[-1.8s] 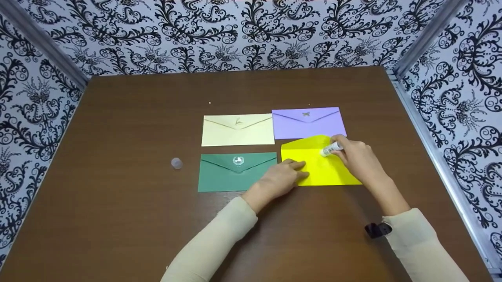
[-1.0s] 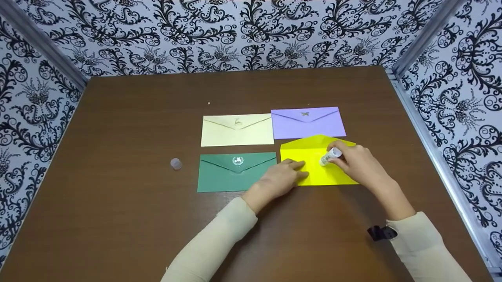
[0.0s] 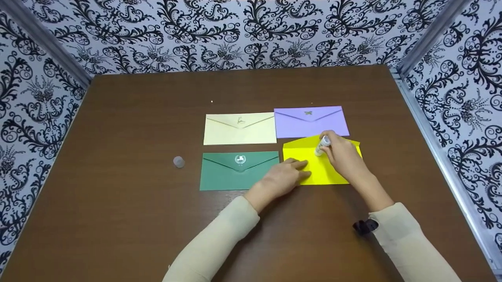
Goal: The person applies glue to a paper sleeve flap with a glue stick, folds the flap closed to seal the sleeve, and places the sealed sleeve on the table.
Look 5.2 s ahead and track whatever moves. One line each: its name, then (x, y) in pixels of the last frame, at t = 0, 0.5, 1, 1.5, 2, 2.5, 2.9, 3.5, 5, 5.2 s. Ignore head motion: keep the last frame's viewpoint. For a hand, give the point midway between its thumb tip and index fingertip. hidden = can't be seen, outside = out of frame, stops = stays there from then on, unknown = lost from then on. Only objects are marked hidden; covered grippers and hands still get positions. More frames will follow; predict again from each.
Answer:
white glue stick: (322, 146) (329, 147) (330, 153) (321, 152) (323, 147) (332, 149) (336, 152) (332, 155) (328, 147) (331, 148)
right hand: (323, 145) (330, 148) (328, 155) (319, 154) (323, 147) (333, 149) (336, 154) (330, 158) (330, 146) (333, 147)

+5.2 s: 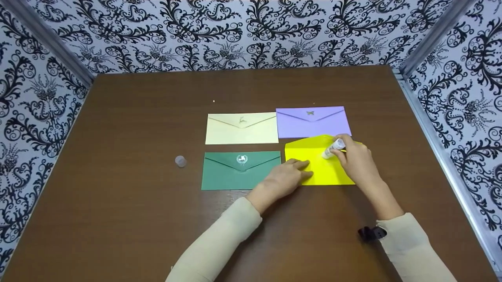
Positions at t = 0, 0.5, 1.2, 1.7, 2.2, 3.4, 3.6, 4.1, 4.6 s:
white glue stick: (333, 148) (337, 152) (333, 156) (327, 153) (331, 148) (351, 150) (351, 151) (353, 150) (355, 150)
right hand: (335, 147) (338, 153) (331, 159) (326, 155) (331, 149) (351, 150) (352, 151) (354, 150) (358, 149)

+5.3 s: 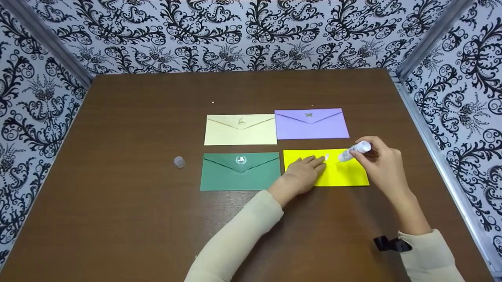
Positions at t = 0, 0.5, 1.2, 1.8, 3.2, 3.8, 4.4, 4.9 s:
white glue stick: (355, 151) (355, 152) (355, 152) (353, 152) (354, 152) (345, 146) (326, 146) (307, 150)
right hand: (357, 151) (356, 151) (357, 152) (356, 151) (356, 151) (348, 145) (328, 146) (309, 151)

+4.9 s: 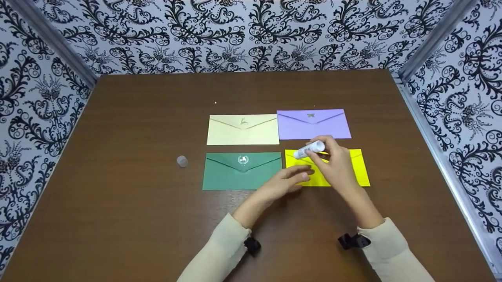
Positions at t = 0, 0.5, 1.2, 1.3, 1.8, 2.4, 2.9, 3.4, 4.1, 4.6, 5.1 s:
white glue stick: (309, 150) (291, 152) (278, 155) stops
left hand: (311, 173) (295, 165) (277, 153) stops
right hand: (310, 151) (293, 155) (288, 159) (289, 160) (289, 162) (290, 164) stops

